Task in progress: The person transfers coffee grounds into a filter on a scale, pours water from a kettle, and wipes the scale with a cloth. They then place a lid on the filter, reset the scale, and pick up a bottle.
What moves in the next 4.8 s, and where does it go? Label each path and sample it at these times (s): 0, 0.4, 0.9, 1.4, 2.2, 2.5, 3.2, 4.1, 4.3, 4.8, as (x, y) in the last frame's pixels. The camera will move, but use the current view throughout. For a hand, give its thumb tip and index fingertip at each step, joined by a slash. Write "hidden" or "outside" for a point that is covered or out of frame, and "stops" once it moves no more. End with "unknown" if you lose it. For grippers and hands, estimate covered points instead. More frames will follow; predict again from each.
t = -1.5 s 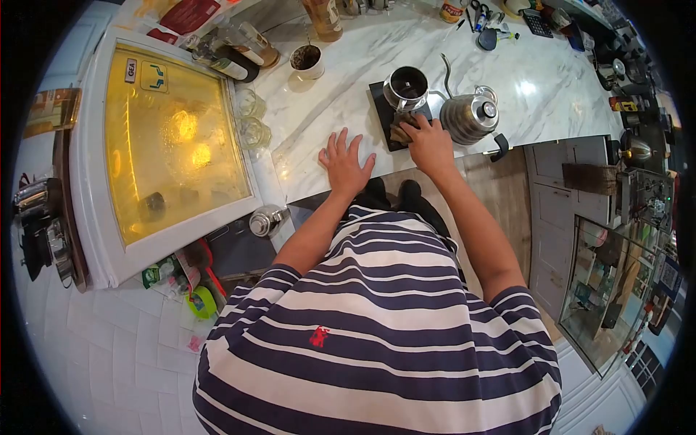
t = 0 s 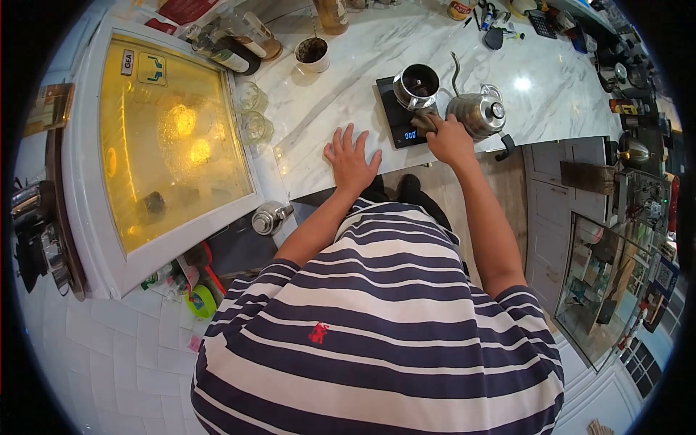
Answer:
brown cloth: (425, 122) (450, 143) (458, 146) (460, 149) (433, 105) (398, 95) (394, 87) (402, 102) (404, 64) (417, 108)
metal coffee filter on glass cup: (416, 87) (416, 87) (416, 87) (394, 89) (340, 113) stops
left hand: (378, 154)/(366, 133) (392, 134)/(371, 104) (423, 115)/(401, 79) (404, 115)/(373, 83) (358, 130)/(323, 114) (358, 134)/(326, 115) (393, 162)/(380, 139) (398, 147)/(387, 134) stops
right hand: (430, 133)/(429, 115) (452, 145)/(447, 132) (462, 149)/(457, 140) (464, 150)/(459, 143) (433, 119)/(437, 100) (410, 115)/(402, 93) (407, 105)/(398, 85) (419, 114)/(409, 99) (418, 77)/(410, 62) (433, 125)/(427, 107)

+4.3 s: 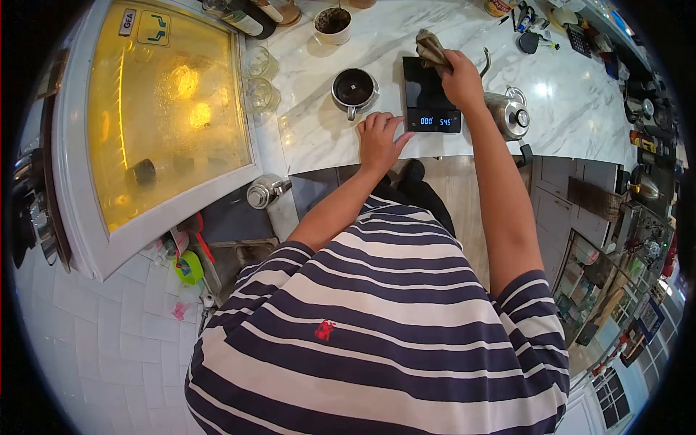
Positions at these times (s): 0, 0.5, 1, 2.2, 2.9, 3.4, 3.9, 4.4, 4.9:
brown cloth: (432, 50) (438, 99) (429, 100) (464, 92) (461, 82) (469, 100) (530, 120) (547, 83) (418, 38)
right hand: (445, 66)/(439, 49) (452, 119)/(449, 100) (437, 123)/(438, 106) (464, 108)/(469, 95) (463, 98)/(470, 86) (468, 108)/(468, 96) (532, 127)/(530, 115) (549, 89)/(546, 73) (438, 51)/(426, 25)

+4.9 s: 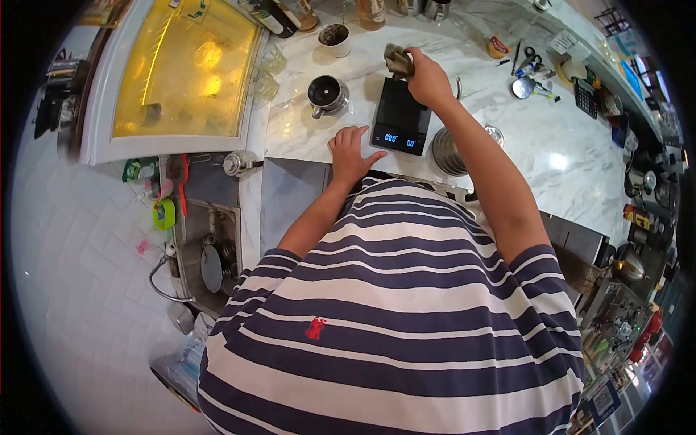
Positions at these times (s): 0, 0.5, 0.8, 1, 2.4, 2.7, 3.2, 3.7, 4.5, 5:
brown cloth: (398, 61) (385, 103) (385, 115) (385, 79) (518, 166) (513, 163) stops
left hand: (383, 153)/(366, 127) (383, 152)/(362, 127) (383, 151)/(360, 131) (383, 151)/(359, 131) (380, 151)/(363, 128) (381, 151)/(364, 128) (380, 153)/(364, 130) (365, 164)/(358, 142) (340, 121)/(317, 90) (349, 116)/(326, 89)
right hand: (413, 75)/(408, 50) (407, 112)/(392, 86) (392, 120)/(386, 90) (398, 96)/(393, 69) (514, 168)/(531, 162) (505, 164)/(524, 165) (498, 163)/(521, 165) (505, 178)/(528, 184) (401, 161)/(421, 154) (405, 170)/(426, 161)

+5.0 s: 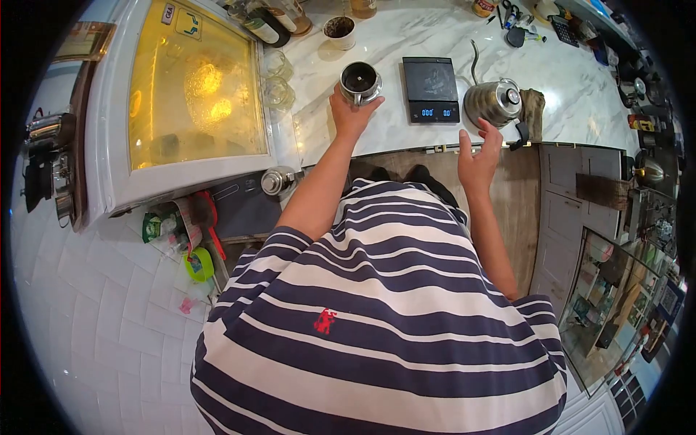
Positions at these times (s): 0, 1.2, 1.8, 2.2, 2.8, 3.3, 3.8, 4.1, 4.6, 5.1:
metal coffee filter on glass cup: (360, 83) (427, 63) (433, 63) stops
steel gooseneck kettle: (493, 104) (493, 104) (493, 104) (493, 104) (493, 106) (503, 107) (520, 117) stops
left hand: (381, 101)/(347, 81) (441, 84)/(409, 60) (447, 84)/(416, 62) (427, 97)/(382, 69) (389, 113)/(364, 100) stops
right hand: (463, 132)/(478, 120) (514, 129)/(528, 115) (521, 126)/(532, 114) (520, 129)/(528, 120) (513, 120)/(513, 138) (528, 123)/(526, 137) (554, 136)/(555, 154) (550, 137)/(551, 153) stops

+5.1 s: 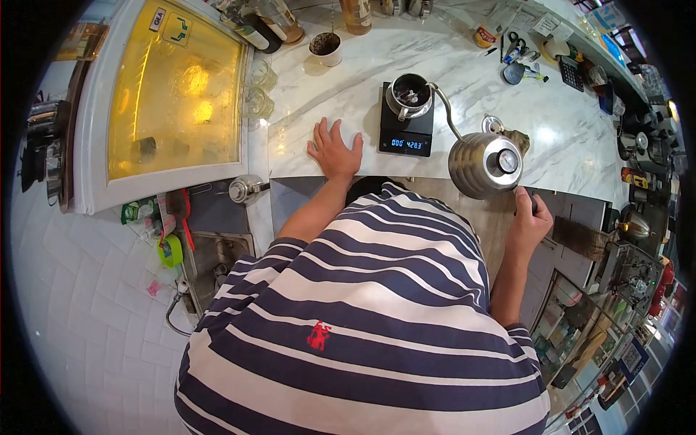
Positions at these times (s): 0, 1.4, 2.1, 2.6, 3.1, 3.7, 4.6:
right hand: (520, 188)/(516, 203) (521, 180)/(518, 199) (525, 182)/(521, 198) (523, 187)/(520, 202) (527, 184)/(523, 202) (525, 189)/(521, 206) (532, 190)/(528, 212)

